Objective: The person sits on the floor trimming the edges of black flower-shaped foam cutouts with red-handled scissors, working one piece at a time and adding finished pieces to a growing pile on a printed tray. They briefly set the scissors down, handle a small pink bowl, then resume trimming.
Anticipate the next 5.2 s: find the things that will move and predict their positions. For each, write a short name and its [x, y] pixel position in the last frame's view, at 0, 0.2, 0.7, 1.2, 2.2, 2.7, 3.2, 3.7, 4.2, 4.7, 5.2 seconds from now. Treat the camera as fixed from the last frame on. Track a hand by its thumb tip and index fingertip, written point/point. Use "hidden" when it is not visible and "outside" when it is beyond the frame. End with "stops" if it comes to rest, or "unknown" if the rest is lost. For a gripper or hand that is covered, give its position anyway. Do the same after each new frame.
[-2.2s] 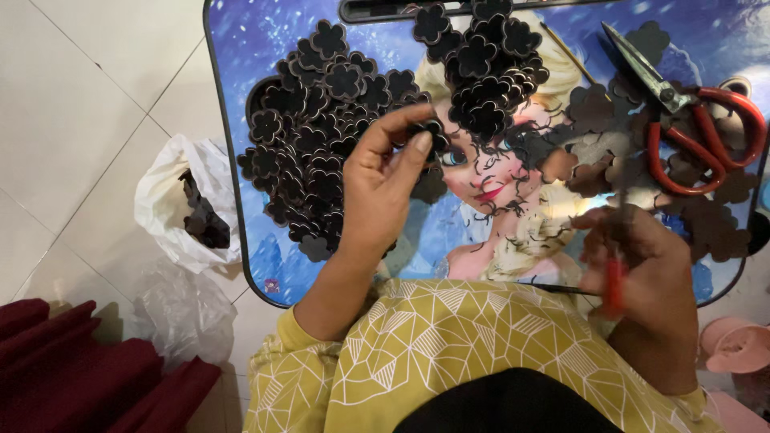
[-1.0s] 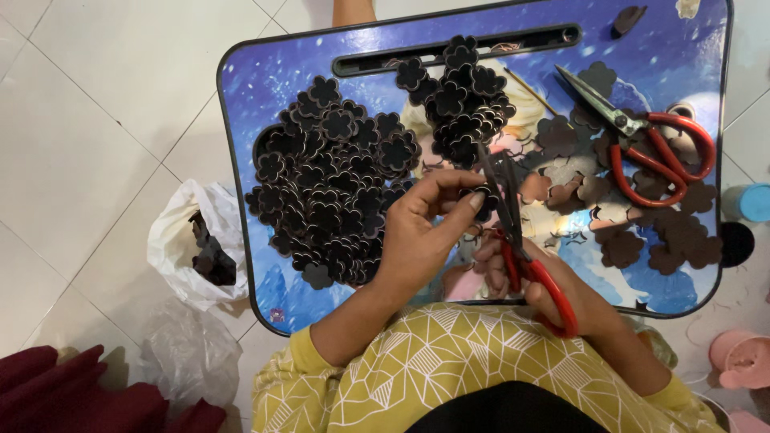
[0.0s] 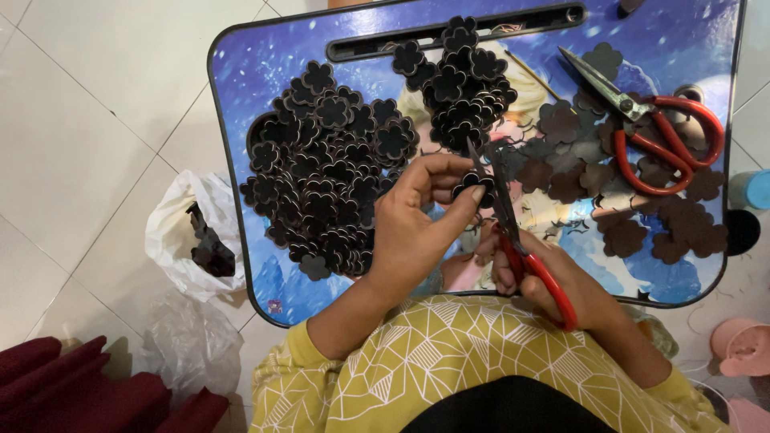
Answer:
left hand: [476, 193]/[469, 167] [479, 195]/[469, 167] [477, 197]/[473, 169] [480, 197]/[473, 169] [477, 192]/[460, 159] [479, 199]/[461, 155] [480, 201]/[458, 154] [480, 201]/[459, 152] [477, 198]/[455, 152] [471, 196]/[451, 153] [485, 204]/[476, 181]
right hand: [527, 281]/[481, 249] [528, 281]/[483, 254] [526, 281]/[491, 263] [537, 285]/[483, 255] [538, 287]/[500, 273] [535, 282]/[497, 269] [543, 294]/[482, 256] [542, 288]/[493, 267] [537, 287]/[498, 270] [534, 285]/[496, 269] [537, 286]/[481, 253]

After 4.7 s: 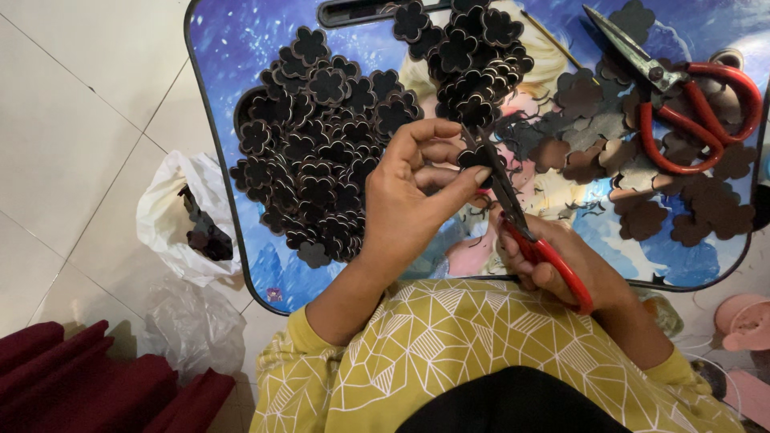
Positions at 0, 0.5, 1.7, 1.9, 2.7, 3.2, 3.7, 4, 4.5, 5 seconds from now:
black flower-shaped foam cutout: [479, 164] [491, 175] [493, 184] [493, 184] [487, 184] [486, 184] [480, 182] stops
left hand: [479, 175]/[458, 128] [493, 183]/[484, 158] [497, 189]/[489, 175] [498, 190]/[488, 174] [492, 191]/[485, 173] [494, 192]/[486, 173] [486, 186]/[478, 166] [482, 181]/[475, 164] [486, 186]/[479, 168] [477, 179]/[474, 162]
right hand: [545, 269]/[502, 249] [548, 271]/[487, 234] [543, 268]/[484, 235] [540, 268]/[485, 235] [540, 273]/[499, 247] [540, 270]/[497, 245] [539, 269]/[506, 251] [540, 271]/[499, 249] [539, 273]/[499, 250] [534, 272]/[506, 253]

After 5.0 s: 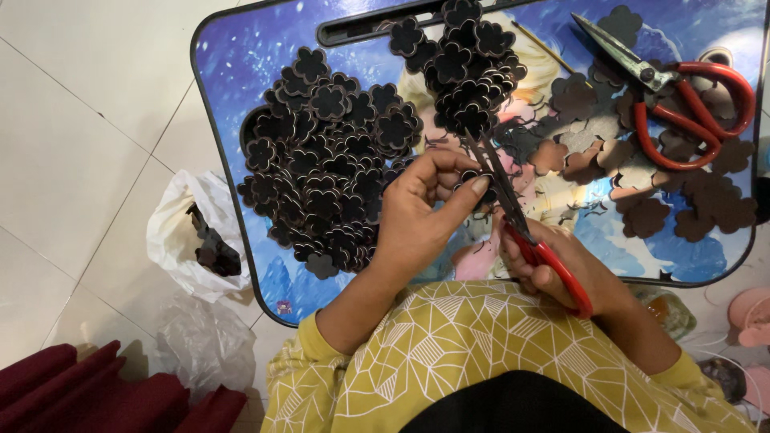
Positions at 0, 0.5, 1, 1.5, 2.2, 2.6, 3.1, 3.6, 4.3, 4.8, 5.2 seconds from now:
black flower-shaped foam cutout: [478, 188] [469, 184] [475, 171] [488, 179] [487, 179] [483, 176] [478, 173] [474, 175] [497, 189] stops
left hand: [479, 184]/[474, 168] [471, 177]/[467, 162] [478, 177]/[462, 133] [496, 191]/[484, 156] [494, 191]/[483, 154] [487, 187]/[478, 152] [481, 183]/[471, 152] [476, 179]/[466, 155] [501, 195]/[489, 175] stops
right hand: [540, 274]/[511, 257] [541, 274]/[499, 247] [535, 266]/[514, 255] [549, 274]/[494, 240] [553, 269]/[513, 252] [554, 272]/[519, 260] [550, 274]/[520, 261] [546, 273]/[522, 263] [557, 272]/[490, 243] [555, 274]/[504, 251] [548, 269]/[510, 252]

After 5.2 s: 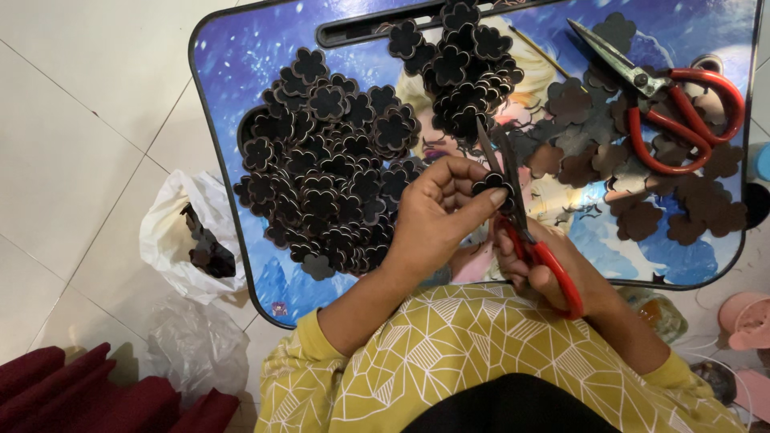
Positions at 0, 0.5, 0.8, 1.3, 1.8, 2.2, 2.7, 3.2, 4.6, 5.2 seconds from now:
red-handled scissors with dark blades: [519, 221] [520, 224] [519, 225] [526, 225] [523, 228] [523, 228] [523, 228] [524, 228] [520, 229] [586, 178]
black flower-shaped foam cutout: [492, 192] [485, 195] [481, 192] [476, 185] [486, 194] [484, 194] [481, 189] [477, 185] [480, 184] [490, 195]
left hand: [496, 197]/[486, 179] [490, 200]/[484, 181] [484, 191]/[478, 177] [479, 185]/[483, 166] [495, 198]/[489, 172] [493, 200]/[488, 174] [488, 194]/[482, 167] [478, 186]/[472, 164] [483, 188]/[473, 163] [490, 200]/[483, 182]
right hand: [543, 271]/[506, 255] [545, 276]/[516, 260] [539, 280]/[522, 263] [550, 283]/[499, 247] [548, 283]/[495, 244] [548, 281]/[513, 262] [550, 283]/[520, 266] [545, 286]/[528, 267] [548, 287]/[496, 254] [538, 233]/[526, 203]

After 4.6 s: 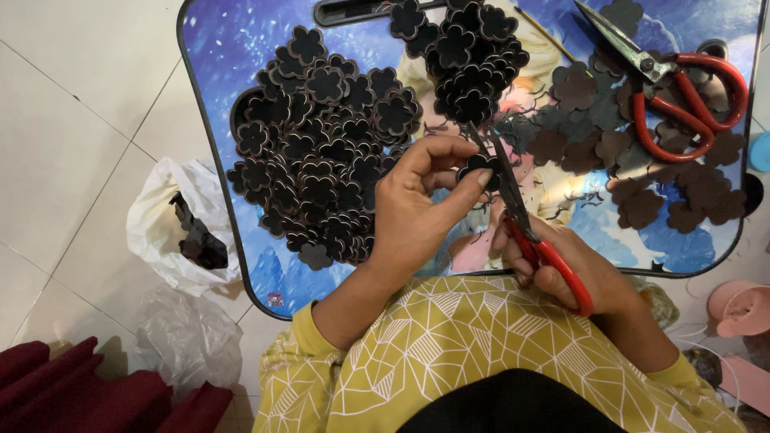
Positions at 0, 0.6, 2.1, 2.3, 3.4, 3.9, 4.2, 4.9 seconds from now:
red-handled scissors with dark blades: [520, 218] [586, 166] [606, 147] [534, 206] [507, 230] stops
black flower-shaped foam cutout: [480, 172] [490, 184] [455, 186] [454, 184] [465, 186] [460, 190] [466, 197] [472, 196]
left hand: [484, 176]/[473, 151] [490, 189]/[482, 171] [452, 190]/[446, 168] [450, 189]/[442, 163] [464, 191]/[456, 165] [458, 191]/[455, 166] [464, 200]/[462, 177] [474, 199]/[464, 178]
right hand: [549, 276]/[494, 244] [537, 222]/[524, 192] [529, 192]/[538, 175] [530, 253]/[502, 212] [523, 280]/[492, 256] [520, 285]/[481, 252] [521, 290]/[481, 247] [517, 285]/[479, 249]

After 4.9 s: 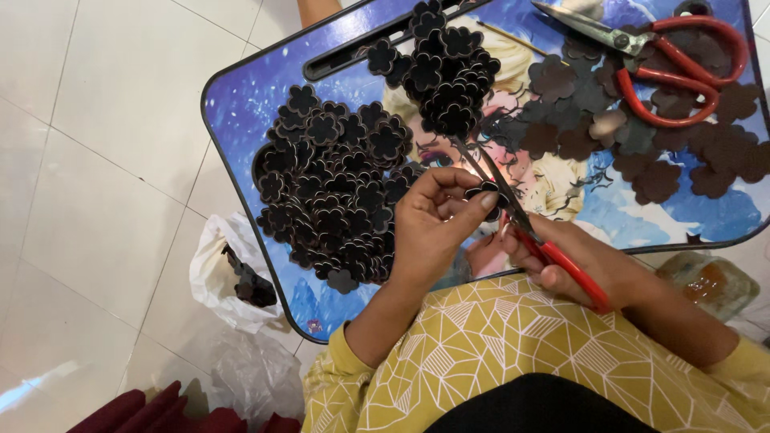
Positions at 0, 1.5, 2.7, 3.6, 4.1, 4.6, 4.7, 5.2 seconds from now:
red-handled scissors with dark blades: [525, 226] [531, 219] [534, 221] [548, 197] [544, 199] [535, 214] [528, 215] [527, 216]
black flower-shaped foam cutout: [486, 198] [476, 182] [481, 182] [463, 148] [463, 162] [477, 168] [476, 172] [488, 185]
left hand: [488, 201]/[475, 183] [481, 186]/[470, 161] [488, 189]/[471, 165] [419, 159]/[432, 127] [462, 171]/[438, 131] [472, 179]/[450, 142] [476, 179]/[468, 151] [487, 190]/[478, 168]
right hand: [545, 279]/[506, 250] [546, 268]/[513, 240] [552, 267]/[515, 240] [558, 237]/[533, 234] [554, 238]/[532, 233] [562, 258]/[511, 240] [554, 264]/[508, 241] [546, 267]/[507, 240]

